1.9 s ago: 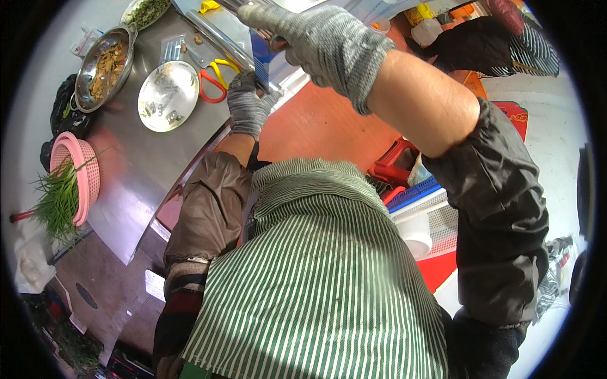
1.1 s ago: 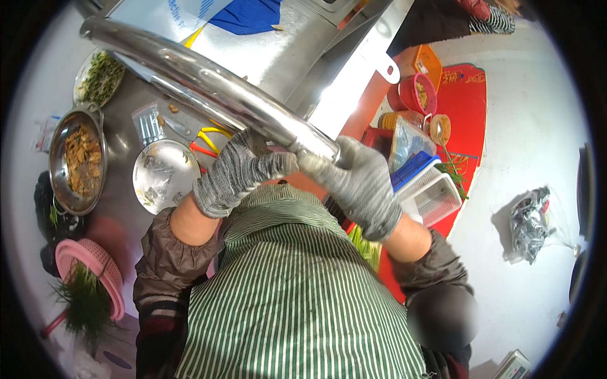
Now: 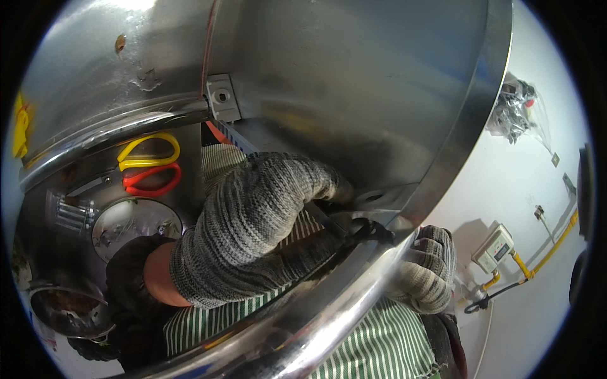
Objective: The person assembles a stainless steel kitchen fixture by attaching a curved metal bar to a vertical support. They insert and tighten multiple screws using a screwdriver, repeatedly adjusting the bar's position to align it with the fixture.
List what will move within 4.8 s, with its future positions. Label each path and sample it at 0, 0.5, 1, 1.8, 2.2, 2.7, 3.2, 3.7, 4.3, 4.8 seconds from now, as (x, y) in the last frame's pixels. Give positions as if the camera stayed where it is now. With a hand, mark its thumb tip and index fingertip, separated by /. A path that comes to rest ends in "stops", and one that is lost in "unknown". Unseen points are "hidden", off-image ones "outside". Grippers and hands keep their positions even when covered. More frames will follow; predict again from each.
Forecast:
stainless steel tube bar: (275, 336) (215, 322) (195, 294) (174, 283) (173, 274) (166, 247) (164, 254) (222, 330) (244, 338) (201, 290)
right hand: (377, 296)/(399, 261) (366, 278)/(364, 263) (355, 277)/(377, 271) (364, 269)/(410, 209) (365, 263)/(409, 207) (370, 266)/(391, 169) (363, 262)/(393, 168) (361, 288)/(404, 187) (355, 288)/(401, 197) (357, 256)/(404, 195)

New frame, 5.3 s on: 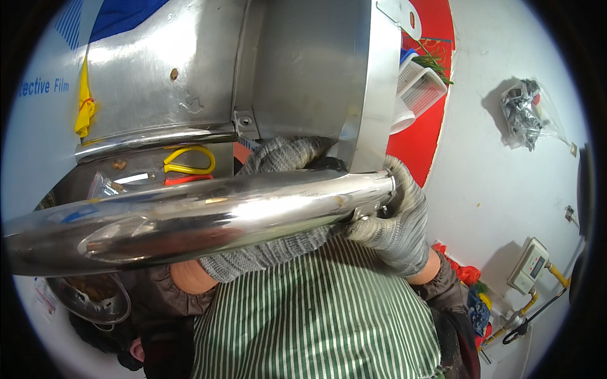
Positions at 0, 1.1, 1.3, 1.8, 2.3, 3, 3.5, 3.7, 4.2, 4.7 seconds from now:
stainless steel tube bar: (199, 216) (197, 224) (203, 227) (217, 248) (222, 244) (249, 299) (280, 323) (269, 313) (253, 300) (214, 237)
right hand: (343, 241)/(364, 158) (344, 248)/(362, 155) (345, 250)/(359, 160) (344, 254)/(365, 161) (358, 244)/(374, 152) (362, 249)/(386, 174) (380, 302)/(366, 280) (378, 295)/(363, 266) (367, 259)/(398, 236) (357, 235)/(387, 198)

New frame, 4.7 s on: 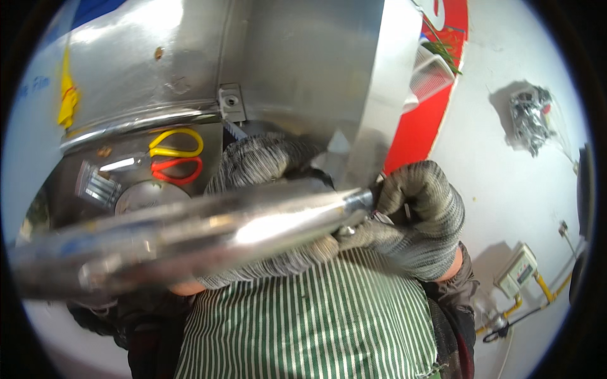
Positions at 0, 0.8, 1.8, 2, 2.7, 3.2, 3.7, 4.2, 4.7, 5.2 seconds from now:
stainless steel tube bar: (194, 242) (125, 226) (98, 202) (87, 182) (83, 147) (83, 139) (83, 167) (86, 152) (86, 158) (143, 123)
small metal hex key: (382, 218) hidden (337, 202) (362, 213) (347, 225) (339, 216) (337, 212) (357, 223) (355, 225) hidden
left hand: (324, 250)/(334, 200) (233, 146)/(247, 125) (315, 150)/(300, 116) (316, 141)/(297, 102) (318, 138)/(325, 107) (318, 131)/(309, 109) (341, 155)/(319, 128) (329, 149)/(323, 127) (330, 156)/(342, 132) (354, 164)/(346, 115)
right hand: (344, 247)/(382, 207) (319, 210)/(338, 155) (339, 219)/(328, 180) (362, 228)/(354, 201) (340, 229)/(355, 232) (337, 219)/(350, 222) (326, 222)/(338, 219) (345, 228)/(362, 235) (351, 235)/(354, 233) (374, 209)/(380, 207)

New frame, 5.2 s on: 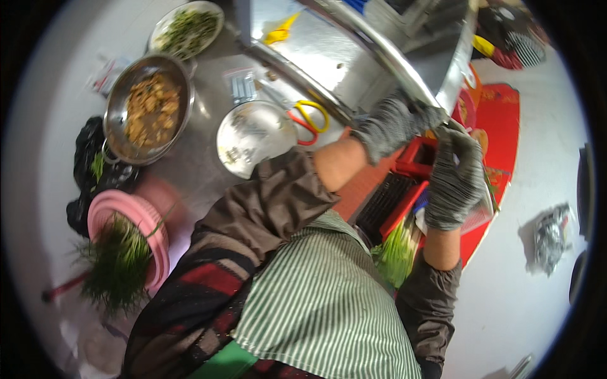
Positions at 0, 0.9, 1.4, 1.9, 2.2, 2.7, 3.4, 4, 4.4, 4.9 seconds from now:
stainless steel tube bar: (384, 49) (402, 71) (410, 82) (420, 100) (423, 98) (394, 56) (341, 120) (382, 123) (395, 137) (382, 153)
small metal hex key: hidden hidden hidden hidden hidden (424, 129) (445, 157) (440, 131) (447, 144) (447, 170)
left hand: (438, 109)/(434, 105) (233, 146)/(243, 139) (248, 148)/(247, 142) (269, 151)/(270, 141) (269, 145)/(267, 138) (293, 139)/(290, 134) (406, 116)/(405, 105) (417, 109)/(422, 105) (417, 102)/(423, 105) (418, 103)/(425, 112)
right hand: (445, 136)/(448, 130) (440, 125)/(448, 125) (439, 126)/(447, 121) (437, 121)/(444, 118) (433, 122)/(438, 121) (427, 147)/(434, 133) (435, 163)/(446, 146) (441, 140)/(456, 125) (443, 154)/(446, 148) (438, 176)/(435, 177)

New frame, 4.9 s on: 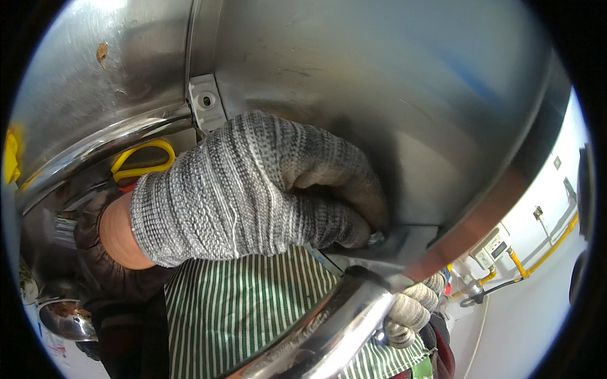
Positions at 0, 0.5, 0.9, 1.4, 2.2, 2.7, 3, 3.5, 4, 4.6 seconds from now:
stainless steel tube bar: (303, 355) (240, 322) (173, 266) (119, 258) (121, 289) (69, 243) (43, 232) (43, 228) (76, 308) (70, 288)
small metal hex key: (379, 336) (369, 328) (381, 265) (387, 257) hidden hidden hidden hidden hidden hidden
left hand: (351, 258)/(369, 222) (297, 264)/(326, 235) (303, 240)/(366, 254) (303, 212)/(386, 229) (329, 240)/(348, 208) (309, 195)/(336, 155) (338, 174)/(322, 141) (314, 146)/(307, 132) (341, 192)/(336, 146) (313, 179)/(315, 157)
right hand: (373, 314)/(373, 294) (361, 304)/(380, 308) (369, 276)/(386, 279) (379, 271)/(403, 262) (398, 271)/(365, 292) (439, 274)/(352, 296) (423, 303)/(350, 287) (343, 309)/(359, 218) (360, 269)/(443, 301) (371, 277)/(407, 283)

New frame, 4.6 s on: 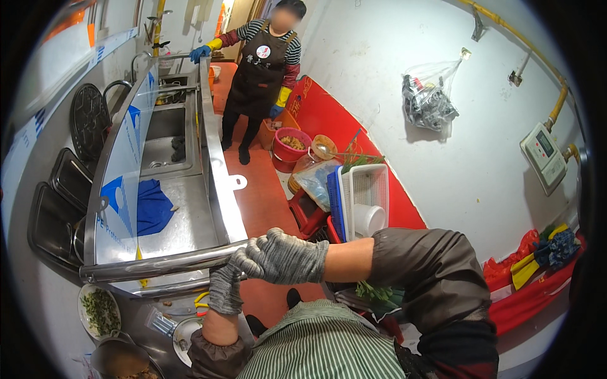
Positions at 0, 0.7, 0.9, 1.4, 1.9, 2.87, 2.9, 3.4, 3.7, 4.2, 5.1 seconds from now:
left hand: (237, 255)/(242, 254) (243, 253)/(241, 250) (254, 267)/(245, 245) (227, 261)/(231, 248) (244, 262)/(246, 246) (245, 265)/(250, 253) (246, 266)/(251, 253) (245, 264)/(250, 251) (246, 263)/(252, 249) (246, 261)/(250, 246) (241, 255)/(248, 254)
right hand: (254, 266)/(248, 249) (273, 272)/(275, 269) (255, 268)/(264, 278) (253, 258)/(253, 276) (259, 255)/(262, 267) (252, 253)/(259, 279) (251, 253)/(259, 279) (248, 266)/(261, 260) (254, 275)/(245, 263) (264, 277)/(258, 265) (258, 255)/(262, 273)

